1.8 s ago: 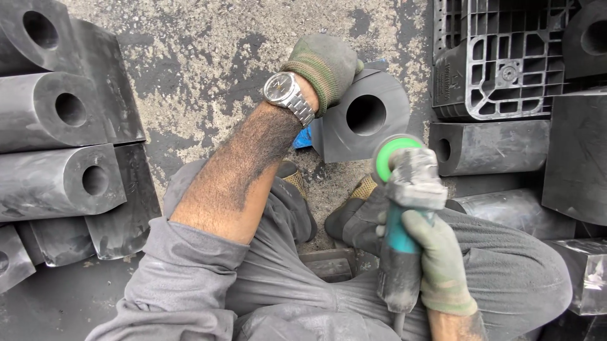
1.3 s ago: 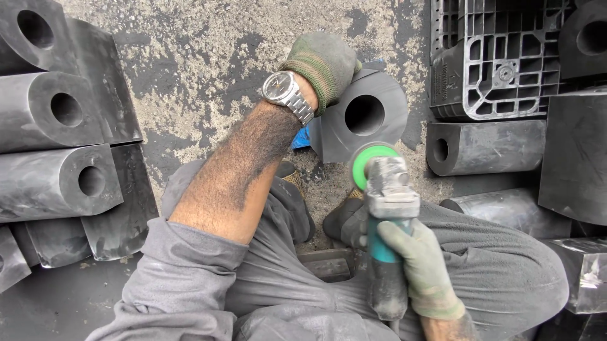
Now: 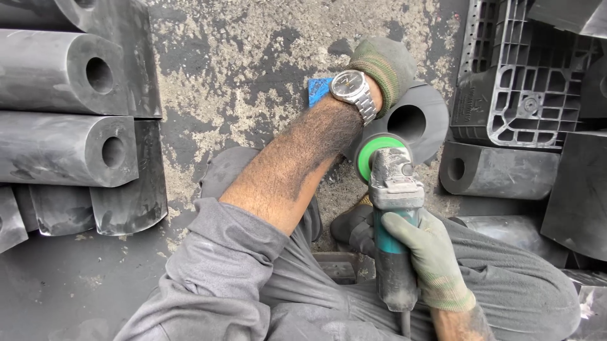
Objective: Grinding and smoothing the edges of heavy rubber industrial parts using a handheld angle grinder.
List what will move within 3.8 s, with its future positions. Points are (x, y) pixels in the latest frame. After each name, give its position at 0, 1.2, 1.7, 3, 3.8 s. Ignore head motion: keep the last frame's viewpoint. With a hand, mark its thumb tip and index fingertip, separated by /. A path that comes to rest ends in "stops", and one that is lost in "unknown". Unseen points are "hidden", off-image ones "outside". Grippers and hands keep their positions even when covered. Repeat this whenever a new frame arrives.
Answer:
teal angle grinder with green disc: (395, 220) (410, 240) (409, 231) (418, 218) (420, 248)
left hand: (397, 73)/(392, 71) (399, 73)/(394, 72) (395, 74)/(389, 73) (397, 72)/(391, 71) (417, 113)/(393, 95)
right hand: (390, 216)/(381, 213) (406, 235)/(395, 230) (406, 227)/(395, 220) (419, 214)/(403, 209) (423, 242)/(406, 233)

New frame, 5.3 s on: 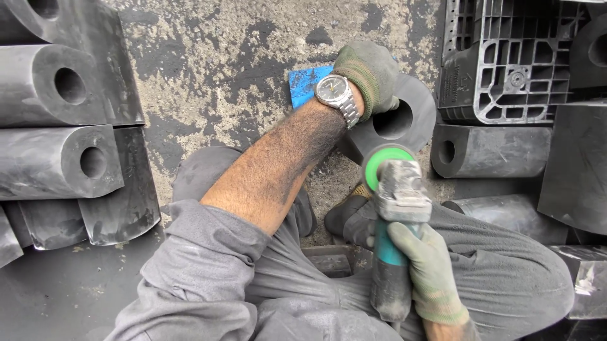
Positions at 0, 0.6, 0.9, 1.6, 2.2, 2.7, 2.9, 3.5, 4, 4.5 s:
teal angle grinder with green disc: (396, 230) (388, 218) (450, 228) (451, 224) (455, 227) (442, 227) (409, 228) (417, 213) (420, 209) (422, 207)
dark grey D-shaped rubber block with hole: (390, 120) (391, 117) (393, 121) (387, 104) (378, 97) stops
left hand: (395, 106)/(369, 82) (396, 106)/(371, 81) (380, 115)/(368, 90) (394, 123)/(384, 60) (384, 130)/(355, 75) (409, 257)/(414, 238) (406, 275)/(379, 261) (408, 256)/(415, 242) (401, 250)/(416, 234) (399, 250)/(417, 235)
right hand: (395, 226)/(382, 221) (385, 213)/(372, 212) (469, 227)/(443, 206) (469, 218)/(436, 208) (476, 223)/(436, 211) (451, 224)/(421, 215) (408, 224)/(391, 217) (425, 196)/(405, 197) (425, 192)/(405, 193) (428, 190)/(407, 187)

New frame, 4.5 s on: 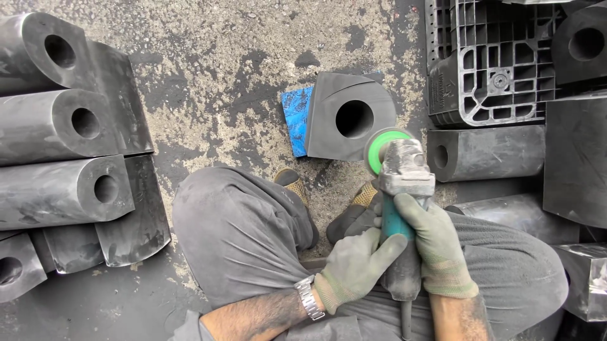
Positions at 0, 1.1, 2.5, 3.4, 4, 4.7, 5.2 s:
teal angle grinder with green disc: (401, 212) (383, 228) (408, 225) (390, 229) (402, 228) (382, 228) (394, 218)
left hand: (384, 256)/(399, 239) (375, 275)/(386, 258) (338, 110)/(322, 87) (349, 111)/(351, 76) (347, 110)/(347, 85) (345, 110)/(348, 82) (344, 101)/(349, 81)
right hand: (402, 195)/(385, 194) (377, 220)/(366, 215) (408, 214)/(390, 213) (381, 224)/(372, 218) (399, 219)/(386, 217) (374, 221)/(360, 216) (390, 209)/(376, 207)

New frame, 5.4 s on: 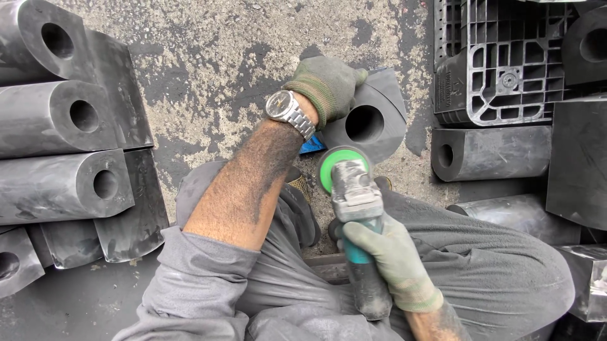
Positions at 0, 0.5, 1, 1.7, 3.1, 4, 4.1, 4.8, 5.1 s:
teal angle grinder with green disc: (360, 231) (369, 223) (395, 223) (373, 205) (382, 226) (385, 212) (410, 229) (407, 230) (378, 219)
left hand: (356, 85)/(355, 80) (339, 92)/(340, 85) (335, 82)/(330, 81) (342, 81)/(333, 82) (345, 79)/(337, 80) (346, 80)/(338, 80) (347, 84)/(335, 82) (349, 84)/(339, 80) (347, 86)/(334, 82)
right hand: (351, 226)/(345, 219) (361, 217)/(354, 211) (390, 215)/(380, 214) (365, 197)/(360, 201) (376, 218)/(368, 218) (376, 205)/(370, 209) (407, 219)/(396, 218) (404, 221)/(396, 215) (371, 215)/(365, 209)

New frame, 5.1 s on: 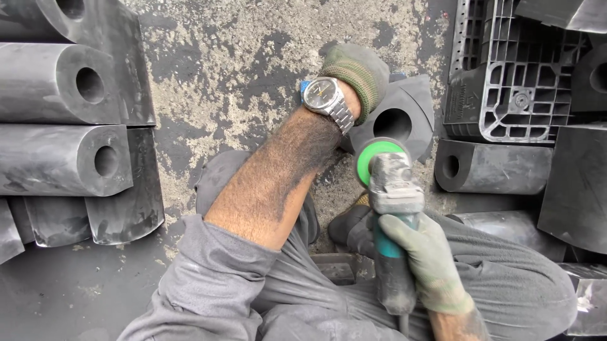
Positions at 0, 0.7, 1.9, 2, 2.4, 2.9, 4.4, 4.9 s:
teal angle grinder with green disc: (395, 224) (406, 219) (413, 251) (401, 250) (391, 245) (375, 244) (391, 216) (395, 219)
left hand: (374, 88)/(361, 82) (376, 82)/(364, 79) (386, 112)/(385, 95) (383, 117)/(394, 98) (381, 119)/(389, 93) (373, 109)/(366, 85) (382, 81)/(374, 79) (378, 69)/(366, 62)
right hand: (389, 220)/(381, 213) (402, 213)/(390, 212) (408, 246)/(394, 241) (396, 246)/(385, 241) (384, 241)/(373, 231) (368, 241)/(359, 227) (387, 211)/(378, 210) (390, 214)/(383, 208)

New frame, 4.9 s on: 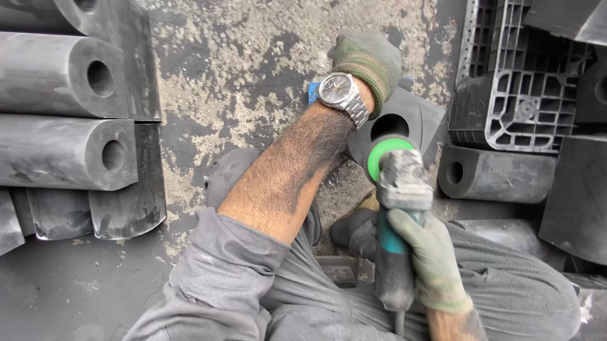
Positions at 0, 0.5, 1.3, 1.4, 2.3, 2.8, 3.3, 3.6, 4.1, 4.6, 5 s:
teal angle grinder with green disc: (400, 220) (401, 239) (426, 255) (420, 253) (425, 231) (433, 232) (438, 232) (410, 241) (420, 241) (431, 230) (417, 246)
dark grey D-shaped rubber block with hole: (393, 129) (391, 131) (384, 125) (383, 123) (383, 129) stops
left hand: (387, 71)/(374, 64) (389, 70)/(376, 64) (380, 100)/(377, 77) (376, 107)/(388, 77) (386, 101)/(379, 90) (385, 95)/(379, 89) (385, 94)/(378, 87) (385, 94)/(374, 86) (387, 94)/(379, 88) (385, 99)/(377, 90) (384, 98)/(377, 90)
right hand: (395, 214)/(388, 209) (398, 233)/(386, 228) (425, 252)/(405, 242) (418, 253)/(401, 243) (420, 225)/(409, 223) (426, 225)/(415, 221) (436, 224)/(423, 221) (401, 240)/(395, 232) (414, 236)/(403, 229) (426, 223)/(412, 225) (414, 240)/(401, 234)

